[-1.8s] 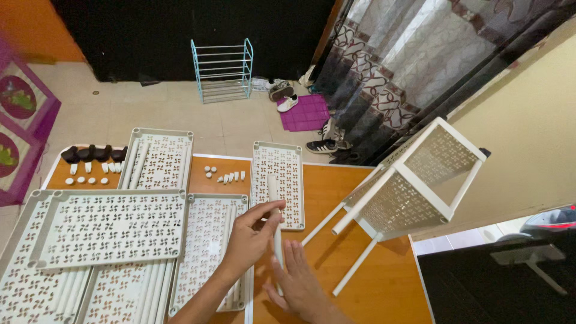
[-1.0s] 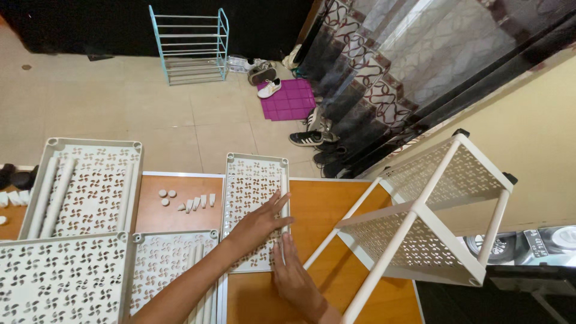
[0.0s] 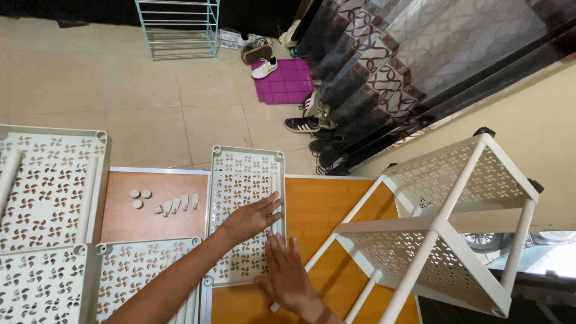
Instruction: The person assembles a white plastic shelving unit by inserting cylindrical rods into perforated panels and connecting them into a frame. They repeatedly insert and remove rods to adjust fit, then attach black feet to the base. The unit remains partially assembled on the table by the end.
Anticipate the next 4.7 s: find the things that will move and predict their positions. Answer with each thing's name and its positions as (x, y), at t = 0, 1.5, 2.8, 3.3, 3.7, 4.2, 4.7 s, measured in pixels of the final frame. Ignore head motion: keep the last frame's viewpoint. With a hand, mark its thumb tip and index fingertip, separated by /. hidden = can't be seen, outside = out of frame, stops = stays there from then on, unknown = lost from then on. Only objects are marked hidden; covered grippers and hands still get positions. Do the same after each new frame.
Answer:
white plastic shelf frame: (439, 227) (439, 227) (436, 214) (430, 206) stops
white plastic rod: (405, 288) (405, 288) (354, 295) (349, 293) (347, 322) (415, 254) (367, 294)
white plastic rod: (360, 302) (360, 302) (331, 309) (327, 311) (331, 311) (333, 314) (334, 307)
left hand: (263, 222)/(277, 213) outside (375, 284)/(401, 245) (371, 262)/(394, 229) (368, 260)/(397, 227) (391, 261)/(401, 229) (386, 240)/(390, 248)
right hand: (257, 279)/(269, 245) outside (419, 269)/(435, 230) (408, 260)/(418, 220) (429, 253)/(423, 221) (437, 259)/(428, 227) (441, 262)/(435, 229)

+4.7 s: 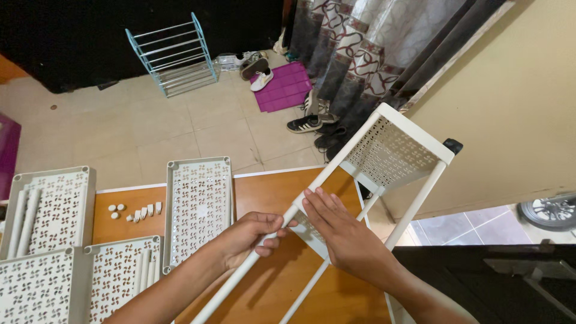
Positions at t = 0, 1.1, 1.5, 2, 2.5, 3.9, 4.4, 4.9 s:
white plastic shelf frame: (369, 182) (360, 181) (360, 184) (355, 185) (341, 200) stops
white plastic rod: (245, 266) (286, 281) (297, 293) (303, 316) outside outside outside outside
white plastic rod: (303, 293) (308, 290) (295, 308) outside (292, 309) stops
left hand: (281, 218)/(294, 225) (297, 244)/(294, 260) (307, 253)/(303, 272) (296, 265)/(310, 287) outside/(316, 312) outside outside outside
right hand: (328, 231)/(308, 200) (327, 237)/(301, 204) (326, 235)/(301, 201) (323, 255)/(305, 225) outside/(300, 321) outside outside outside

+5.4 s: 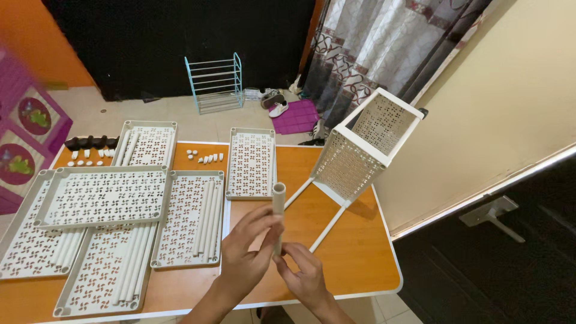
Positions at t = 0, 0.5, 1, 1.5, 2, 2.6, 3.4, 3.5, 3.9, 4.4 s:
white plastic shelf frame: (365, 147) (365, 147) (365, 147) (365, 147) (365, 147) (365, 147) (365, 147) (365, 147) (365, 147) (381, 133)
white plastic rod: (278, 223) (272, 171) (274, 166) stops
left hand: (278, 230)/(274, 215) (274, 186)/(270, 175) (274, 174)/(270, 170) (278, 177)/(273, 174) (277, 180)/(272, 177) (284, 194)/(281, 186) (318, 235)/(315, 221) (324, 231)/(321, 218) (367, 198)/(364, 182) (394, 169)/(392, 148)
right hand: (276, 256)/(281, 246) (272, 218)/(278, 195) (272, 201)/(272, 185) (273, 203)/(275, 190) (273, 206)/(277, 193) (286, 212)/(290, 192) (334, 234)/(349, 209) (343, 229)/(357, 205) (381, 192)/(390, 170) (393, 161)/(394, 140)

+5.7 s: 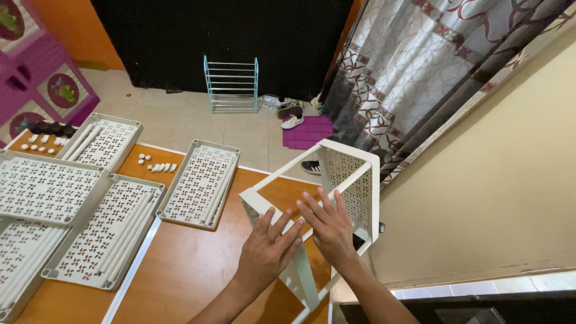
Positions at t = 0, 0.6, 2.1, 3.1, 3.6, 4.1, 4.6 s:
white plastic shelf frame: (315, 212) (305, 204) (312, 194) (305, 205) (301, 200) (301, 202) (306, 212)
white plastic rod: (301, 316) hidden hidden (307, 305) (295, 284) (296, 276) (294, 275)
left hand: (300, 242)/(300, 220) (269, 228)/(275, 201) (261, 206)/(257, 182) (288, 271)/(287, 248) (293, 301)/(304, 274) (283, 307)/(299, 278) (277, 309)/(301, 285)
right hand: (316, 220)/(299, 201) (296, 196)/(276, 176) (274, 182)/(259, 169) (288, 223)/(279, 208) (304, 265)/(297, 240) (307, 278)/(296, 252) (306, 276)/(301, 256)

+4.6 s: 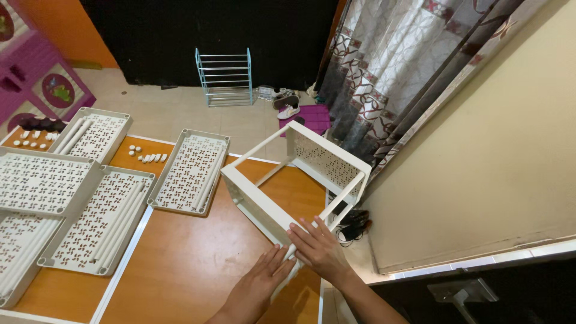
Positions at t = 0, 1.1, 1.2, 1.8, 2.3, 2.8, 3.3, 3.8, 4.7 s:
white plastic shelf frame: (295, 191) (304, 185) (301, 182) (292, 171) (293, 172) (296, 170) (297, 171) (296, 172) (288, 168)
white plastic rod: (288, 254) (246, 208) (240, 202) (221, 189) (221, 186) (227, 182) (185, 230) (183, 231) (196, 237)
left hand: (268, 282)/(291, 259) (226, 240)/(253, 208) (222, 232)/(246, 201) (207, 214)/(226, 183) (200, 216)/(222, 179) (204, 216)/(222, 177) (220, 202)/(231, 187) (216, 191)/(233, 195) (219, 199)/(214, 204)
right hand: (296, 251)/(289, 231) (259, 202)/(251, 189) (257, 199)/(247, 184) (254, 193)/(232, 168) (253, 194)/(230, 170) (256, 190)/(230, 168) (254, 189)/(229, 167) (249, 192)/(229, 168) (247, 191)/(225, 173)

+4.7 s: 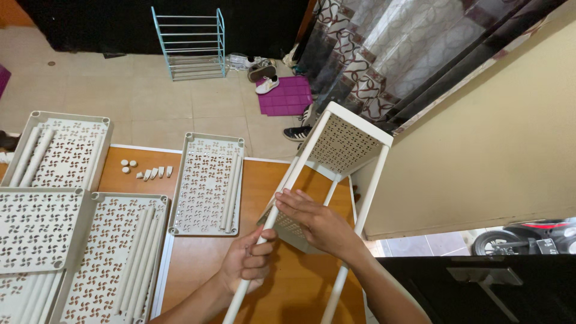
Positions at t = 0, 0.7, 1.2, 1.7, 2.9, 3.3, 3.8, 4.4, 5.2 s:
white plastic shelf frame: (326, 180) (324, 182) (325, 181) (325, 189) (314, 194) stops
white plastic rod: (248, 277) (253, 275) (260, 282) (281, 279) outside outside outside outside outside
left hand: (261, 226)/(261, 236) (261, 231)/(263, 251) (265, 246)/(264, 270) (280, 281)/(290, 286) outside outside outside outside outside
right hand: (302, 220)/(276, 203) (302, 226)/(275, 209) (302, 231)/(280, 208) (305, 262)/(298, 233) outside outside outside outside outside/(175, 320)

